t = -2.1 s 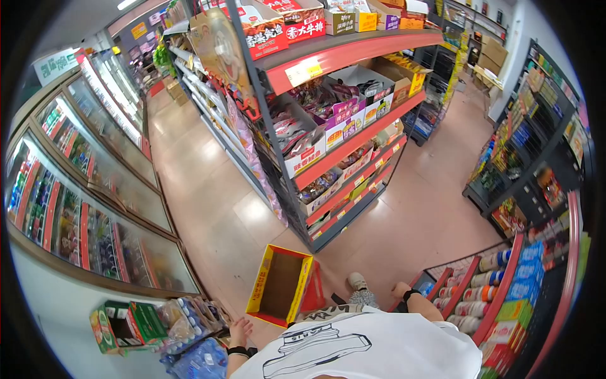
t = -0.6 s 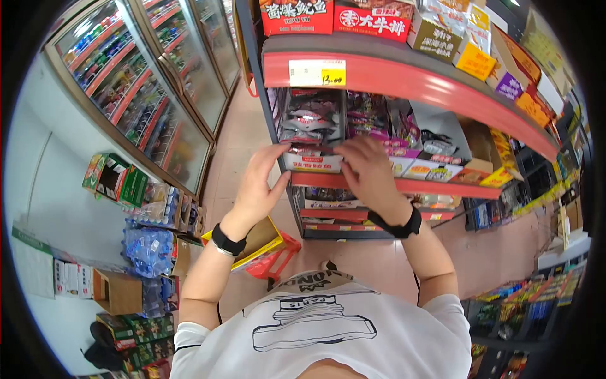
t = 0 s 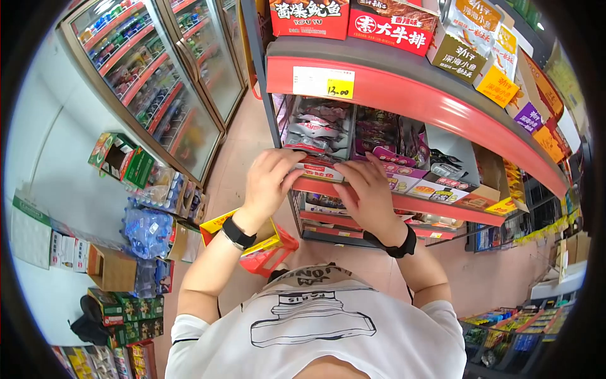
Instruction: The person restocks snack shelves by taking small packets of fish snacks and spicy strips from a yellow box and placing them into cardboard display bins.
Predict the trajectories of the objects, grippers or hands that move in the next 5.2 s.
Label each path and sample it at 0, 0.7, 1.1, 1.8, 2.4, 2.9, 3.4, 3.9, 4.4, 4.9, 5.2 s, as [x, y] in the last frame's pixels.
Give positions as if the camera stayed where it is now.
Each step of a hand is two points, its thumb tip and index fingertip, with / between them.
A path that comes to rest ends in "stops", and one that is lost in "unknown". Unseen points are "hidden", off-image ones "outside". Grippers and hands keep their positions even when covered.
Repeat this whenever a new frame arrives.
red and silver snack packet: [317, 161] [319, 169] [251, 209] [229, 220] [216, 234] [240, 256] [240, 250] [240, 250] hidden hidden hidden
red and silver snack packet: hidden hidden [305, 145] [321, 137] [252, 215] [241, 236] [239, 232] [239, 232] hidden hidden hidden
left hand: [303, 171]/[300, 156] [288, 168]/[288, 163] [215, 200]/[210, 199] [202, 212]/[200, 216] [189, 226]/[189, 234] [215, 246]/[215, 249] [219, 252]/[218, 252] [219, 230]/[220, 226] [283, 180]/[292, 167] [280, 173]/[287, 159] [280, 173]/[286, 158]
right hand: [343, 183]/[341, 167] [363, 143]/[359, 132] [319, 170]/[312, 154] [341, 139]/[339, 127] [249, 208]/[249, 205] [238, 232]/[238, 232] [235, 245]/[235, 244] [284, 215]/[283, 209] [334, 173]/[327, 155] [319, 158]/[309, 148] [332, 150]/[328, 143]

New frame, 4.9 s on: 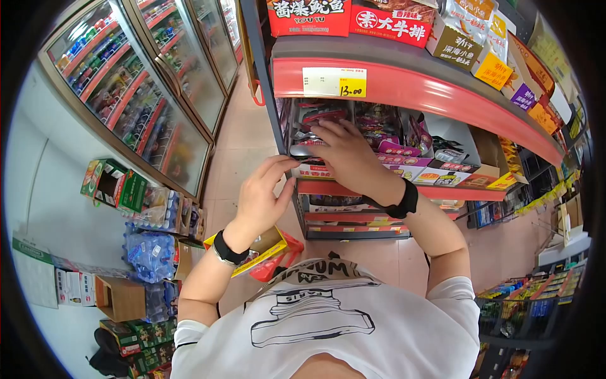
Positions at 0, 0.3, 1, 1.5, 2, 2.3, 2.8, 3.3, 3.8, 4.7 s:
red and silver snack packet: hidden [311, 155] [321, 156] [326, 145] [303, 157] [284, 163] [285, 162] [285, 163] [284, 164] [194, 219]
red and silver snack packet: hidden hidden hidden hidden [324, 140] [319, 137] [321, 143] [320, 143] [313, 144] [252, 237]
left hand: [290, 180]/[295, 165] [290, 180]/[295, 163] [325, 171]/[314, 133] [313, 149]/[310, 140] [300, 159]/[295, 147] [285, 162]/[276, 153] [284, 163]/[275, 154] [283, 165]/[275, 156] [287, 166]/[277, 154] [186, 227]/[183, 224]
right hand: [325, 159]/[314, 150] [337, 149]/[332, 142] [358, 156]/[347, 142] [355, 154]/[354, 115] [344, 144]/[340, 133] [340, 138]/[343, 123] [334, 157]/[340, 133] [332, 161]/[340, 138] [329, 163]/[333, 152] [270, 229]/[261, 222]

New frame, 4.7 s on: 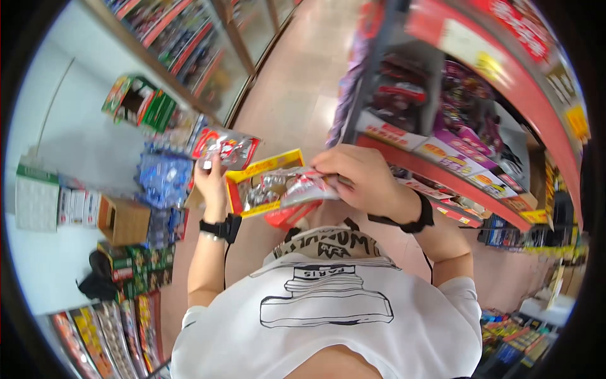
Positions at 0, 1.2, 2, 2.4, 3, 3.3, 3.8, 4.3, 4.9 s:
red and silver snack packet: [225, 149] [253, 197] hidden hidden hidden hidden hidden hidden hidden
red and silver snack packet: [305, 187] [272, 189] hidden hidden hidden hidden hidden hidden hidden
red and silver snack packet: hidden hidden hidden hidden hidden hidden [397, 153] [253, 165] [242, 177]
bunch of red and silver snack packets: hidden hidden [407, 90] [407, 90] [407, 90] [407, 90] [407, 90] [384, 93] [411, 71]
left hand: [215, 156]/[212, 152] [251, 202]/[248, 200] [335, 154]/[348, 145] [387, 147]/[403, 130] [388, 152]/[402, 131] [395, 145]/[388, 87] [382, 155]/[393, 125] [257, 174]/[257, 167] [241, 177]/[243, 175]
right hand: [328, 181]/[323, 171] [269, 202]/[268, 200] [417, 159]/[418, 145] [430, 107]/[422, 77] [411, 36]/[411, 33] [446, 66]/[444, 52] [452, 149]/[445, 110] [394, 106]/[399, 92] [437, 65]/[441, 57]

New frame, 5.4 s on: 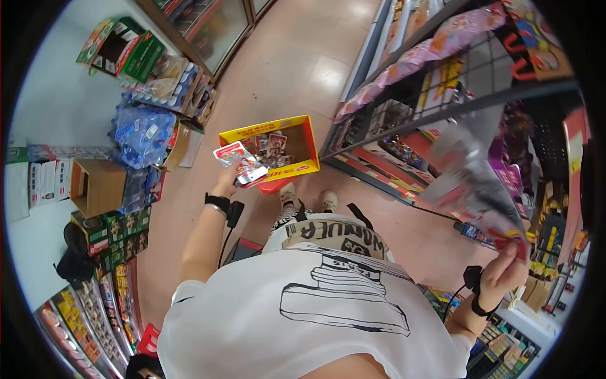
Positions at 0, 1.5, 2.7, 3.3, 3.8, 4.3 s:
red and silver snack packet: [241, 163] [259, 154] hidden hidden hidden hidden
bunch of red and silver snack packets: [473, 180] [306, 139] hidden hidden hidden hidden
left hand: [240, 158]/[243, 157] [255, 159]/[254, 154] [458, 169]/[480, 154] [458, 177]/[462, 153] [483, 178]/[477, 151] [480, 166]/[478, 130]
right hand: [512, 244]/[513, 228] [339, 178]/[337, 173] [456, 119]/[451, 110] [488, 67]/[486, 61] [523, 102]/[518, 95] [554, 133]/[553, 125]

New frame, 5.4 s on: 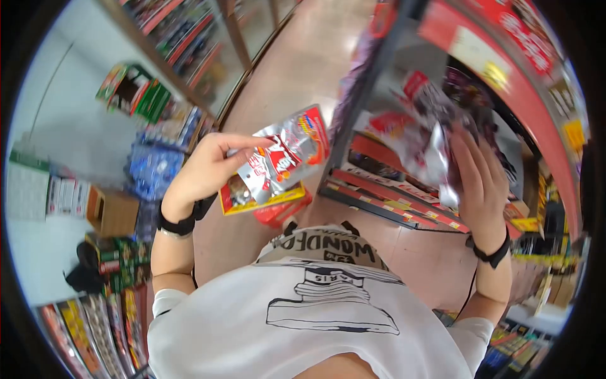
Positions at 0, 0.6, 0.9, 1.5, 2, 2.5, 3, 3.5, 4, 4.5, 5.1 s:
red and silver snack packet: [284, 154] [240, 187] [242, 189] hidden hidden hidden hidden hidden hidden hidden hidden
bunch of red and silver snack packets: [426, 133] [261, 172] [261, 173] [274, 171] hidden hidden hidden hidden hidden hidden hidden
purple and silver snack packet: hidden hidden hidden hidden [457, 131] [457, 131] [460, 133] [452, 135] [462, 132] [468, 124] [276, 161]
bunch of purple and silver snack packets: hidden hidden hidden hidden [487, 141] [487, 141] [487, 141] [481, 130] [479, 117] [507, 145] [403, 200]
left hand: [252, 152]/[267, 145] [238, 190]/[237, 188] [246, 193]/[248, 193] [244, 196]/[248, 197] [274, 181]/[279, 176] [411, 183]/[425, 168] [474, 151]/[474, 139] [457, 144]/[453, 134] [470, 129]/[470, 118] [471, 133]/[460, 127] [247, 165]/[246, 170]
right hand: [454, 164]/[457, 137] [276, 178]/[273, 175] [269, 186]/[268, 183] [283, 201]/[283, 197] [372, 215]/[373, 205] [478, 231]/[481, 222] [519, 180]/[528, 165] [485, 140]/[497, 118] [491, 136]/[491, 132] [535, 153]/[538, 146] [442, 178]/[435, 162]

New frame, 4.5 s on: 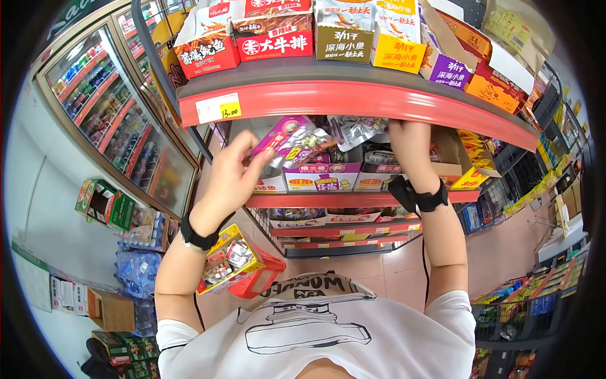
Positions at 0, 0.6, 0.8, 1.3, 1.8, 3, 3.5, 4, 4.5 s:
purple and silver snack packet: [294, 142] [197, 234] [180, 256] [207, 273] [210, 268] hidden hidden hidden hidden
bunch of purple and silver snack packets: [358, 130] [270, 229] [231, 247] [239, 254] [228, 250] hidden hidden hidden hidden
bunch of purple snack packets: hidden hidden hidden hidden hidden [300, 140] [314, 139] [315, 148] [312, 148]
left hand: [269, 153]/[257, 155] [174, 241]/[175, 245] [165, 261]/[168, 265] [199, 271]/[204, 275] [216, 278]/[219, 279] [261, 218]/[271, 203] [303, 147]/[299, 114] [320, 135]/[331, 107] [319, 116]/[318, 107]
right hand: [393, 113]/[391, 104] [285, 198]/[279, 188] [232, 228]/[229, 222] [244, 245]/[245, 243] [244, 260]/[247, 258] [344, 163]/[334, 139] [333, 149]/[338, 136] [342, 152]/[348, 147] [344, 151]/[345, 149]

